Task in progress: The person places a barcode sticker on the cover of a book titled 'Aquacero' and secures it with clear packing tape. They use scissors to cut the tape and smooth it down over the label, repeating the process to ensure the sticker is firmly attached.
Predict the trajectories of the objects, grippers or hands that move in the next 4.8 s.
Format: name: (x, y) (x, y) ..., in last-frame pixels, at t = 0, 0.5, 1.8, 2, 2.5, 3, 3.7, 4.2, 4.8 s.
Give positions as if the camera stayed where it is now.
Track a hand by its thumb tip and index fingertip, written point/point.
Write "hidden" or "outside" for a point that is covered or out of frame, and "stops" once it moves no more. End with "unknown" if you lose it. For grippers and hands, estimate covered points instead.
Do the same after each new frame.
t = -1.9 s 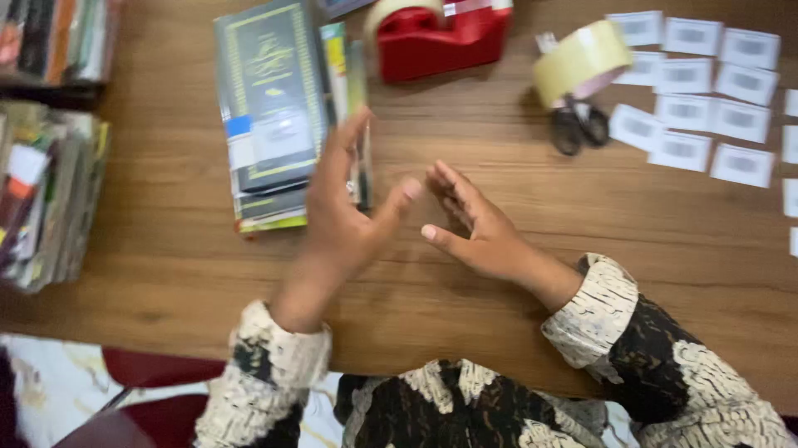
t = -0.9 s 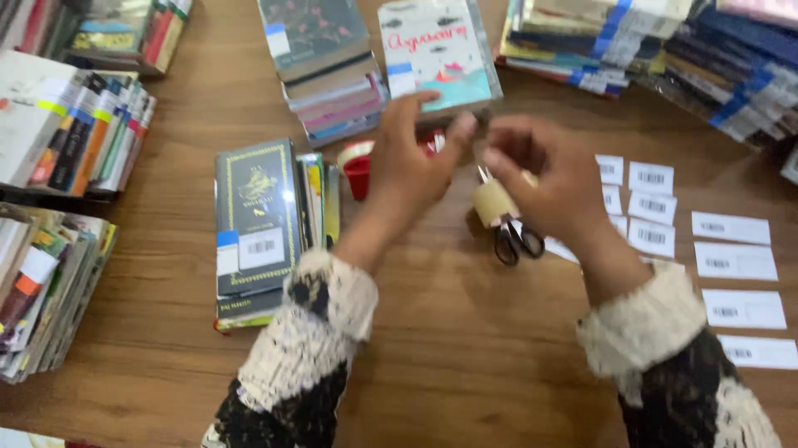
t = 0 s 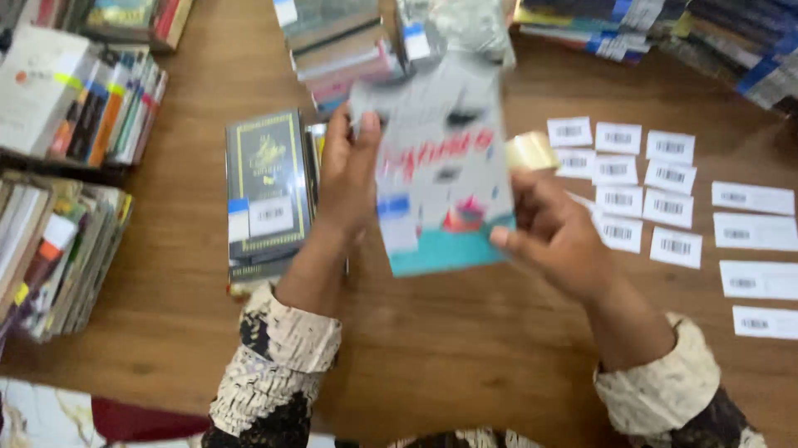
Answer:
Aguacero paperback book: (436, 172) (433, 248) (447, 241) stops
left hand: (367, 118)/(374, 100) (383, 199)/(385, 185) (376, 203)/(390, 192) stops
right hand: (496, 234)/(490, 183) (478, 280)/(473, 244) (487, 256)/(484, 236) stops

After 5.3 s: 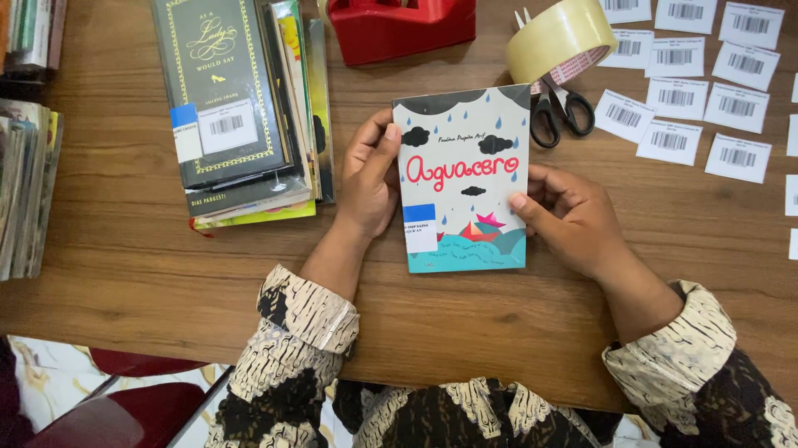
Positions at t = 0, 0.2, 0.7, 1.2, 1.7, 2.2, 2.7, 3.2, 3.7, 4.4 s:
left hand: (390, 126)/(405, 115) (390, 125)/(403, 114) (383, 128)/(398, 117) (393, 128)/(371, 86) (419, 141)/(401, 99) (400, 141)/(393, 105) (414, 144)/(392, 114) (399, 134)/(388, 103) stops
right hand: (517, 198)/(513, 170) (515, 198)/(510, 171) (514, 195)/(511, 170) (512, 196)/(506, 168) (522, 195)/(519, 166) (513, 202)/(523, 172) (520, 191)/(526, 165) (517, 192)/(525, 148) (514, 198)/(517, 158) (514, 197)/(517, 157)

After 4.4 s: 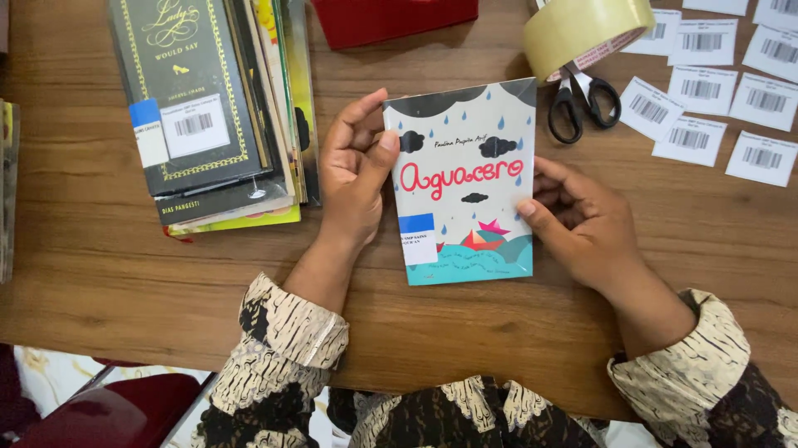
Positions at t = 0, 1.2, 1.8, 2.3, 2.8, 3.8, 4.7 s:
left hand: (393, 136)/(381, 97) (388, 130)/(377, 93) (389, 131)/(378, 92) (391, 130)/(380, 91) (394, 129)/(382, 89) (448, 156)/(425, 103) (654, 208)/(655, 131)
right hand: (523, 205)/(527, 159) (522, 200)/(527, 159) (513, 216)/(527, 161) (512, 213)/(528, 160) (513, 211)/(526, 158) (546, 218)/(547, 183) (669, 175)/(681, 154)

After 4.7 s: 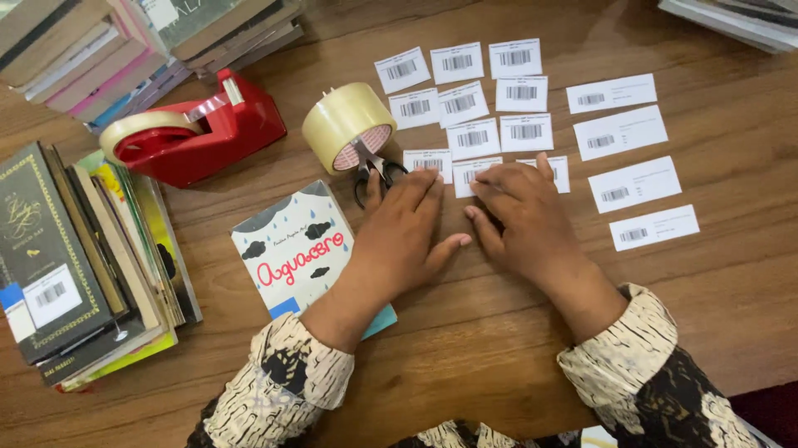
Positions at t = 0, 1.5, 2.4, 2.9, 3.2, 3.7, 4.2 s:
left hand: (464, 241)/(442, 181) (471, 292)/(468, 252) (262, 304)/(195, 259) (261, 299)/(201, 260) (267, 291)/(224, 249) (438, 231)/(431, 206) (447, 156)/(438, 123)
right hand: (471, 209)/(474, 190) (495, 201)/(495, 185) (347, 314)/(366, 237) (339, 318)/(359, 248) (336, 320)/(346, 253) (483, 126)/(487, 128) (475, 144)/(488, 122)

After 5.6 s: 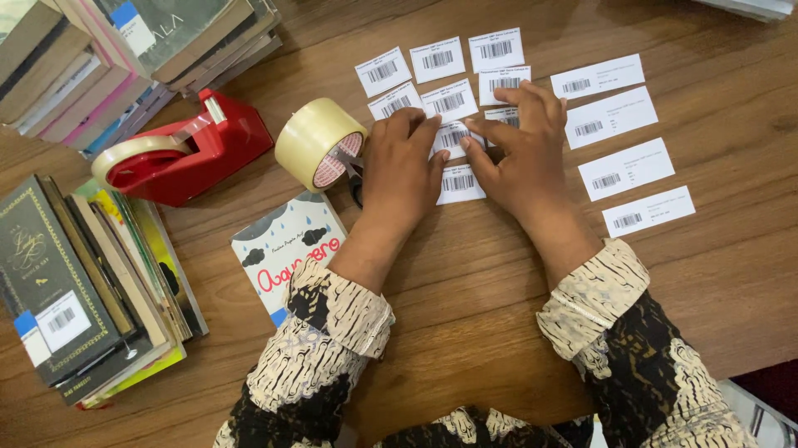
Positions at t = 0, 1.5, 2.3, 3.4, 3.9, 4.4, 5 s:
small white barcode sticker: (454, 138) (374, 251) (335, 307) stops
left hand: (444, 153)/(439, 119) (361, 245)/(361, 223) (294, 291)/(291, 271) (307, 300)/(305, 286) (312, 298)/(304, 287) (314, 300)/(303, 289) (300, 235)/(264, 206)
right hand: (465, 139)/(466, 126) (392, 240)/(383, 230) (337, 317)/(335, 300) (338, 314)/(328, 292) (340, 316)/(328, 296) (338, 315)/(329, 295) (366, 221)/(369, 184)

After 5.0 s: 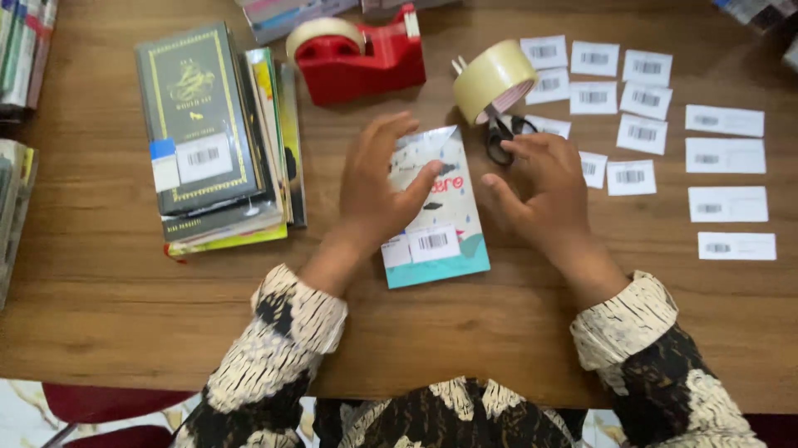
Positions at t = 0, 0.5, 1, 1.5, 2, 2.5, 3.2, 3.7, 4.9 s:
roll of clear packing tape: (495, 81) (500, 86) (452, 35) (468, 199) (476, 194) (470, 192) (468, 199) (469, 210) (481, 221)
black-handled scissors: (499, 124) (504, 136) (504, 155) (482, 144) stops
left hand: (437, 164)/(417, 125) (494, 120)/(471, 69) (445, 82)/(411, 28) (453, 222)/(460, 193) (458, 237)/(432, 170) (444, 214)/(431, 185) (425, 196)/(424, 198) (432, 214)/(425, 213) (430, 209)/(434, 210)
right hand: (488, 177)/(505, 144) (484, 176)/(496, 146) (491, 199)/(501, 172) (452, 256)/(486, 175) (462, 246)/(507, 210) (451, 241)/(494, 215) (453, 249)/(481, 214) (457, 259)/(485, 196) (486, 276)/(495, 184)

